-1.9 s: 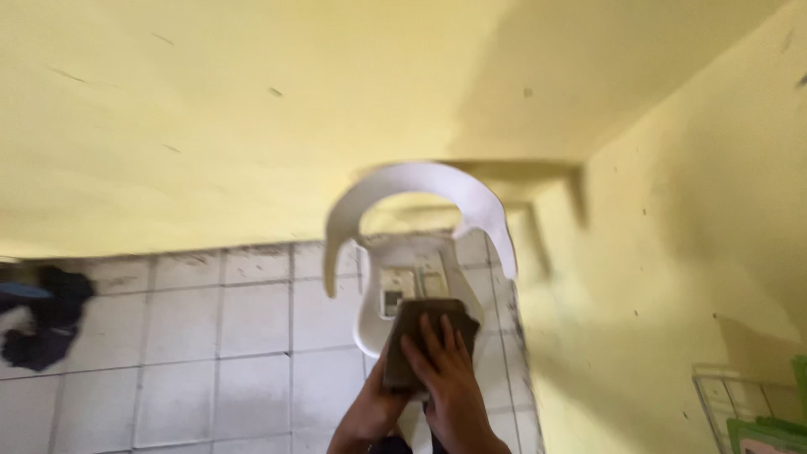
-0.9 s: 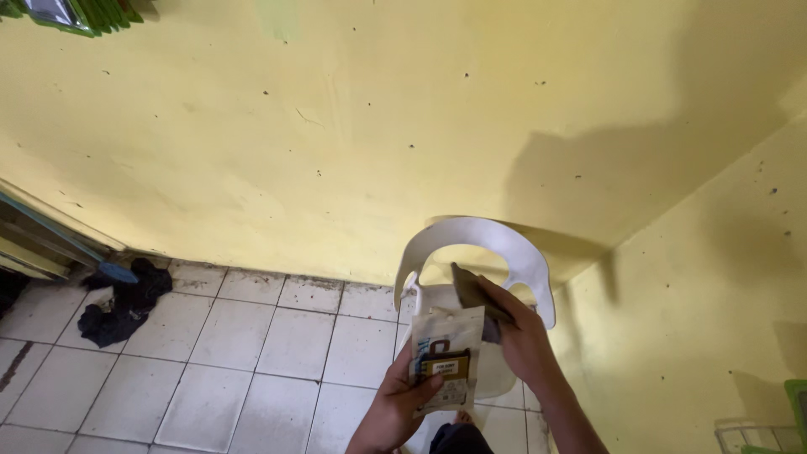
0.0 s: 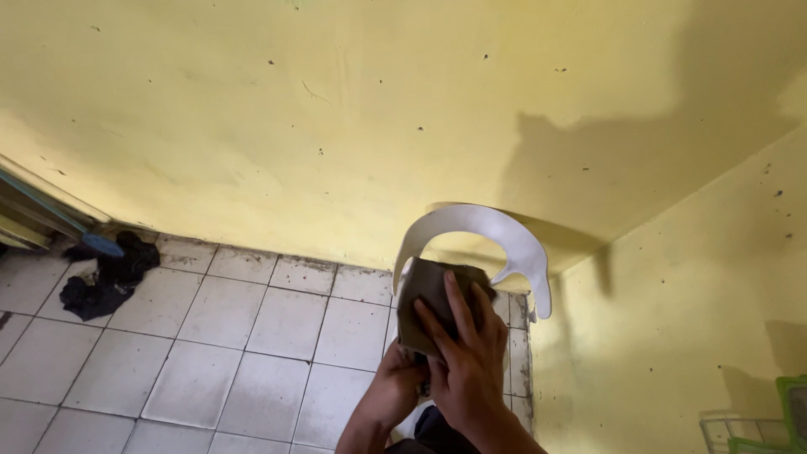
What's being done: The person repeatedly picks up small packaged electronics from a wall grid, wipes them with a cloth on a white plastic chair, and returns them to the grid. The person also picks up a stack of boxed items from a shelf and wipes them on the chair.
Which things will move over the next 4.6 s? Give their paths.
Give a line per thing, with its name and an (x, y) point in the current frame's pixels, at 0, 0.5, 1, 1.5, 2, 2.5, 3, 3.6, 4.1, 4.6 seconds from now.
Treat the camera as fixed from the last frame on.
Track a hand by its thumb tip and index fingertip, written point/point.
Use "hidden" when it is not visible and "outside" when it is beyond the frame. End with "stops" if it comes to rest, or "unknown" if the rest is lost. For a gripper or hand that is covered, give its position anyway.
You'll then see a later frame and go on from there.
dark brown folded cloth: (439, 305) (420, 290) (428, 321) (402, 355) (471, 387) (446, 329) stops
white battery packet with yellow label: (422, 371) (411, 347) (408, 310) (403, 327) (443, 330) (443, 336) (359, 348) (110, 317) outside outside
left hand: (430, 371)/(439, 332) (420, 357)/(424, 313) (404, 319)/(406, 294) (415, 338)/(381, 311) (437, 316)/(422, 310) (431, 320)/(419, 314) (349, 335)/(334, 324) (80, 317)/(83, 324) outside outside
right hand: (425, 353)/(414, 308) (424, 316)/(415, 283) (439, 351)/(429, 313) (417, 363)/(413, 325) (500, 335)/(489, 337) (499, 309)/(500, 312) (373, 314)/(372, 323) (136, 299)/(145, 303) outside outside

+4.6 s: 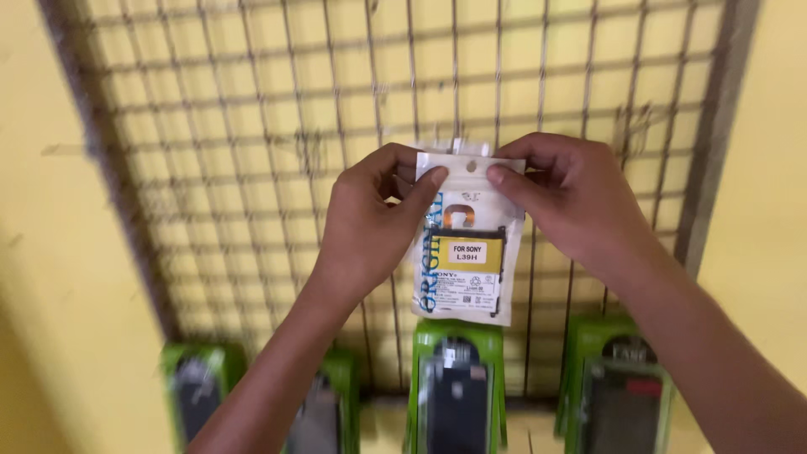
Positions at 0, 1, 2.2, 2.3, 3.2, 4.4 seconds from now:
white battery packet with yellow label: (467, 240) (451, 212) hidden hidden hidden hidden
left hand: (442, 176)/(437, 179) (423, 176)/(391, 151) outside outside outside outside
right hand: (493, 173)/(490, 170) (468, 182)/(510, 165) outside outside outside outside

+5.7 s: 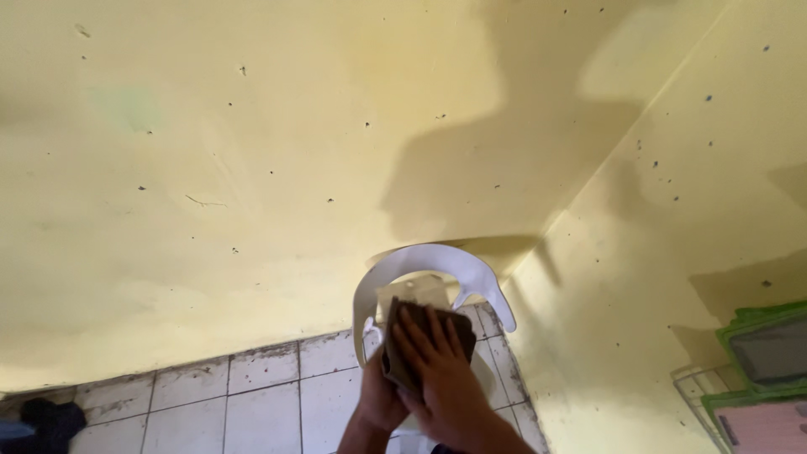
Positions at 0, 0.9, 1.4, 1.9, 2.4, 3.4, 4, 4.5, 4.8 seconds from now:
dark brown folded cloth: (426, 340) (421, 337) (426, 337) (435, 339) (432, 365) (465, 349) (440, 354) stops
white packet with black battery: (411, 298) (394, 328) (398, 387) (421, 339) (408, 335) (432, 372) (413, 399) outside outside
left hand: (390, 339)/(422, 323) (368, 330)/(414, 319) (376, 349)/(412, 337) (434, 355)/(415, 311) (418, 351)/(391, 322) (411, 356)/(421, 354) (392, 386)/(396, 385) outside outside
right hand: (404, 394)/(394, 332) (404, 378)/(390, 328) (408, 366)/(400, 323) (435, 368)/(433, 334) (423, 378)/(424, 350) (472, 331)/(476, 324) (440, 349)/(438, 349) (274, 443)/(276, 441) outside

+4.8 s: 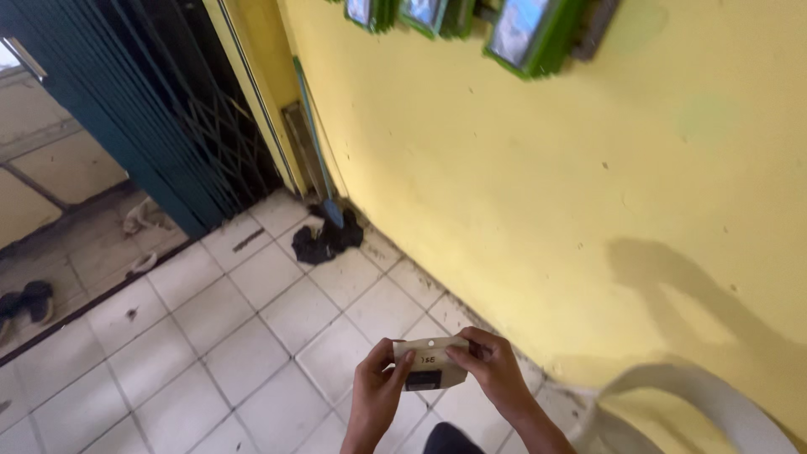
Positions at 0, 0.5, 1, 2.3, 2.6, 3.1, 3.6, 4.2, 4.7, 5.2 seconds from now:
white packet with black battery: (429, 363) (412, 135) outside outside outside hidden hidden hidden hidden hidden
white ORIGINAL packet with grey battery: outside outside outside outside outside outside outside outside (633, 441) outside
left hand: (411, 351)/(412, 355) (354, 102)/(351, 83) outside outside outside (541, 327)/(549, 338) outside outside outside outside
right hand: (449, 350)/(453, 351) (416, 143)/(410, 138) outside outside (532, 6)/outside outside outside outside outside outside

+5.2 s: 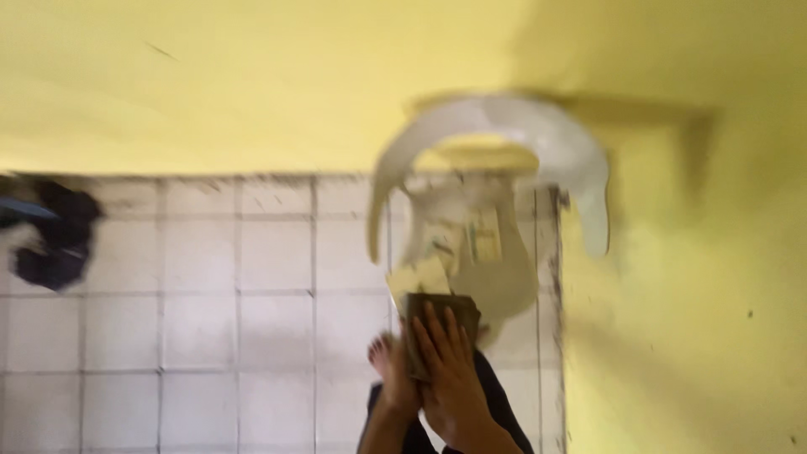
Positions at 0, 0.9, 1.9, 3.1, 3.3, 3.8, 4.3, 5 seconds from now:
dark brown folded cloth: (441, 330) (398, 309) (268, 411) (486, 253) stops
white ORIGINAL packet with grey battery: (417, 282) (287, 361) (223, 338) (389, 337) (346, 354) outside outside hidden
left hand: (411, 334)/(409, 322) outside/(244, 385) outside/(197, 393) (385, 358)/(376, 341) (331, 381)/(326, 363) outside outside unknown
right hand: (418, 360)/(417, 317) (387, 380)/(352, 330) outside (477, 296)/(478, 273) (368, 331)/(359, 318) outside outside unknown

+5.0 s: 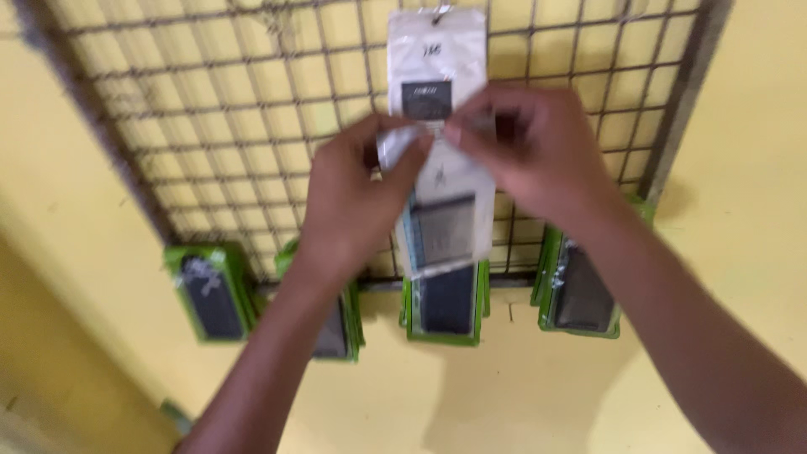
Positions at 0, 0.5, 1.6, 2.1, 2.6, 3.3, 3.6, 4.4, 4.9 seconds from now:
white ORIGINAL packet with grey battery: (441, 204) (440, 76) (389, 100) hidden hidden hidden hidden hidden hidden
left hand: (421, 146)/(417, 135) outside (369, 108)/(306, 82) outside outside outside outside outside outside
right hand: (454, 138)/(456, 145) outside (431, 94)/(477, 59) outside outside outside outside outside outside

